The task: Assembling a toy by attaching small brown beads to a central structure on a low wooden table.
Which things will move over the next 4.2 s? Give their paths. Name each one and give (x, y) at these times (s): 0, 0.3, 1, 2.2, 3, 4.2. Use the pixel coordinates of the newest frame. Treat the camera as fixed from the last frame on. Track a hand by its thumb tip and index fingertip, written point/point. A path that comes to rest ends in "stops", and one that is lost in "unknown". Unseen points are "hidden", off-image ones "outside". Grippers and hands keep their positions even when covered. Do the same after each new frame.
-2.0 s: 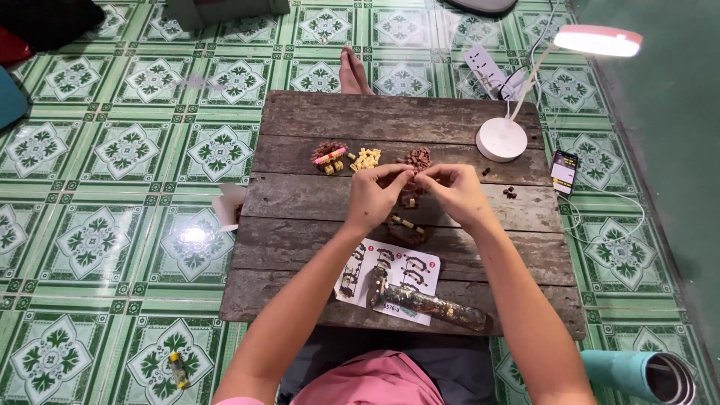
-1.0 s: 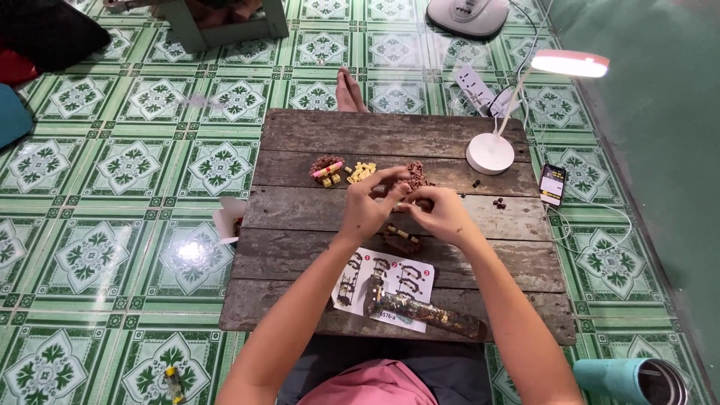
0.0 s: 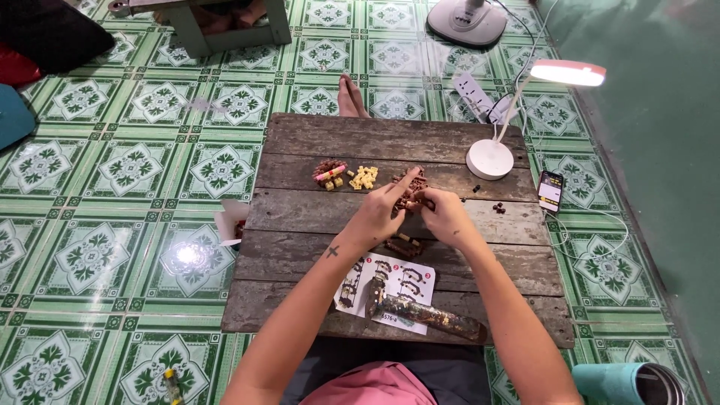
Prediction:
brown bead chain: (409, 198) (412, 197) (413, 181) (412, 173) (398, 168) (395, 174)
left hand: (401, 211)/(417, 170) (402, 212)/(422, 173) (409, 200)/(409, 189) (406, 195)/(403, 181) (402, 192)/(398, 180) (410, 195)/(408, 196)
right hand: (420, 206)/(411, 202) (415, 206)/(412, 201) (411, 198)/(408, 193) (411, 196)/(407, 190) (469, 182)/(466, 179) (425, 197)/(422, 183)

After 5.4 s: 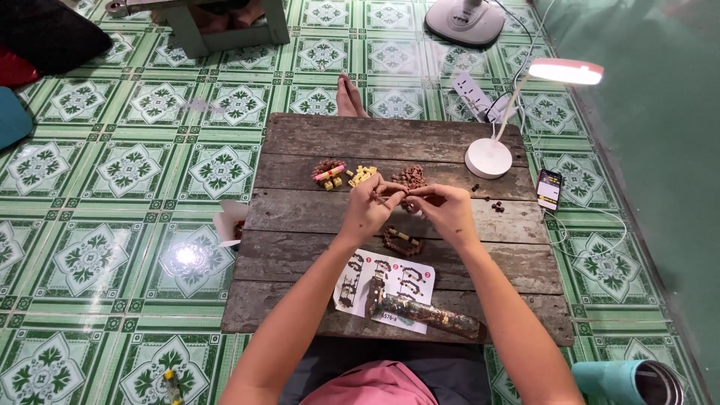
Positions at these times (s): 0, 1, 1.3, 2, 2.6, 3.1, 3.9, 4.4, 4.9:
brown bead chain: (377, 198) (380, 203) (379, 205) (387, 213) (403, 196) (389, 224) (407, 198) (409, 199) (418, 201)
left hand: (399, 194)/(381, 199) (401, 200)/(380, 208) (402, 199)/(382, 209) (380, 216)/(382, 212) (404, 198)/(402, 199) (391, 186)/(387, 199) (401, 196)/(404, 190) (401, 198)/(405, 194) (398, 196)/(406, 197)
right hand: (411, 196)/(410, 189) (406, 195)/(404, 189) (408, 194)/(408, 190) (420, 187)/(418, 180) (410, 192)/(406, 187) (394, 205)/(389, 205) (407, 192)/(405, 190) stops

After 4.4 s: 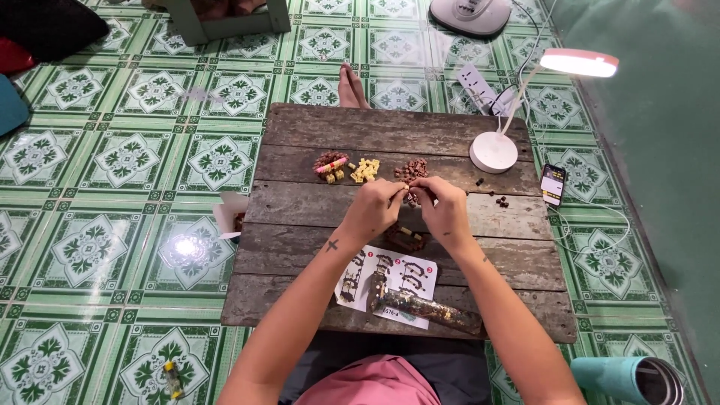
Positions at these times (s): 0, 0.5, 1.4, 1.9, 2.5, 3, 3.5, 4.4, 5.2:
brown bead chain: (412, 194) (420, 196) (386, 213) (386, 213) (386, 213) (386, 213) (386, 213) (391, 215) (387, 199)
left hand: (404, 192)/(407, 188) (401, 190)/(408, 191) (368, 176)/(362, 174) (373, 181)/(375, 175) (370, 192)/(378, 176) (373, 184)/(378, 174) (375, 182)/(380, 172) (384, 215)/(389, 211) (391, 203)/(393, 197)
right hand: (413, 186)/(411, 185) (411, 191)/(411, 189) (476, 192)/(474, 176) (478, 173)/(483, 172) (482, 177)/(481, 175) (498, 174)/(498, 172) (474, 193)/(480, 173) (471, 182)/(471, 182) (484, 195)/(478, 184)

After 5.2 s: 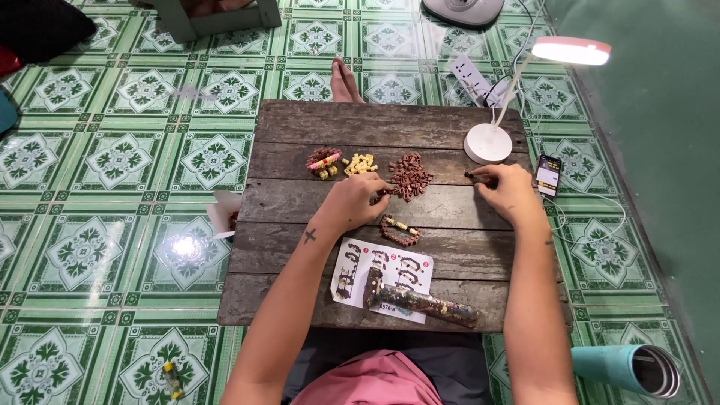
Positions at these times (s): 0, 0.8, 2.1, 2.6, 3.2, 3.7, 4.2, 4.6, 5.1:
brown bead chain: (382, 194) (384, 191) (390, 184) (393, 183) (395, 185) (399, 184) stops
left hand: (387, 197)/(389, 191) (392, 194)/(394, 188) (397, 181)/(398, 173) (396, 178)/(400, 170) (398, 182)/(402, 173) (395, 177)/(403, 167) (399, 181)/(404, 173) (396, 179)/(402, 171) (394, 177)/(402, 171)
right hand: (479, 187)/(473, 175) (446, 171)/(447, 166) (427, 189)/(421, 175) (422, 180)/(419, 174) (404, 186)/(404, 181) (409, 179)/(403, 180) (405, 183)/(402, 184) (416, 188)/(412, 189) (436, 176)/(427, 181)

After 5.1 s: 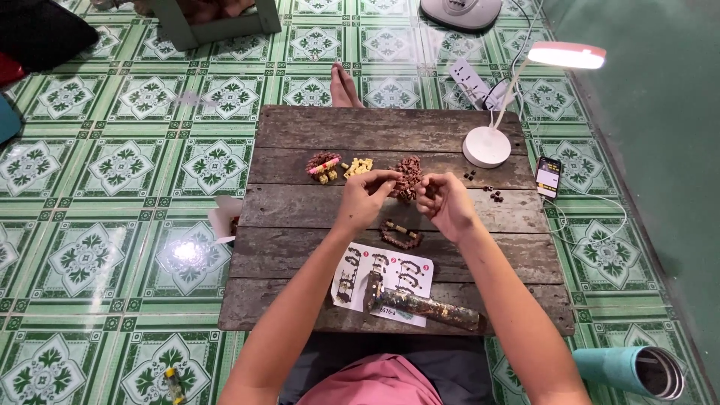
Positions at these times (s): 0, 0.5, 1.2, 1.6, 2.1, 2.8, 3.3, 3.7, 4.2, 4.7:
left hand: (392, 180)/(400, 174) (395, 184)/(399, 178) (395, 184)/(397, 172) (396, 185)/(397, 177) (399, 187)/(399, 183) (399, 189)/(399, 170) (392, 187)/(392, 180) (402, 190)/(398, 177) (406, 192)/(404, 185) (389, 188)/(391, 176)
right hand: (434, 179)/(426, 183) (403, 187)/(400, 185) (409, 182)/(405, 182) (402, 183)/(403, 183) (406, 187)/(406, 186) (414, 180)/(408, 178) (397, 199)/(397, 198) (418, 178)/(407, 178) (410, 196)/(410, 196) (400, 173)/(403, 167)

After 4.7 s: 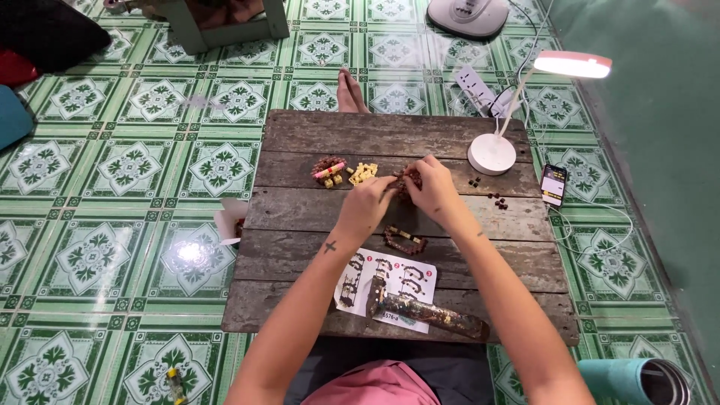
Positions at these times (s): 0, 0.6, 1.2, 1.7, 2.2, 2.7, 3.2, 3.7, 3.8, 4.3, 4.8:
brown bead loop with yellow bar: (405, 241) (405, 241) (405, 241) (405, 241) (406, 241) (405, 218) stops
left hand: (394, 192)/(396, 181) (387, 198)/(390, 194) (404, 209)/(407, 179) (401, 197)/(412, 159) (404, 229)/(406, 221) (393, 221)/(395, 216) (391, 187)/(399, 187) (391, 193)/(395, 188) (393, 193)/(396, 190) (396, 199)/(399, 194) (396, 200)/(398, 196)
right hand: (405, 178)/(408, 172) (423, 187)/(399, 164) (440, 206)/(431, 169) (424, 207)/(429, 172) (429, 200)/(437, 195) (422, 213)/(405, 211) (404, 201)/(397, 195) (402, 201)/(397, 199) (403, 203)/(398, 202) stops

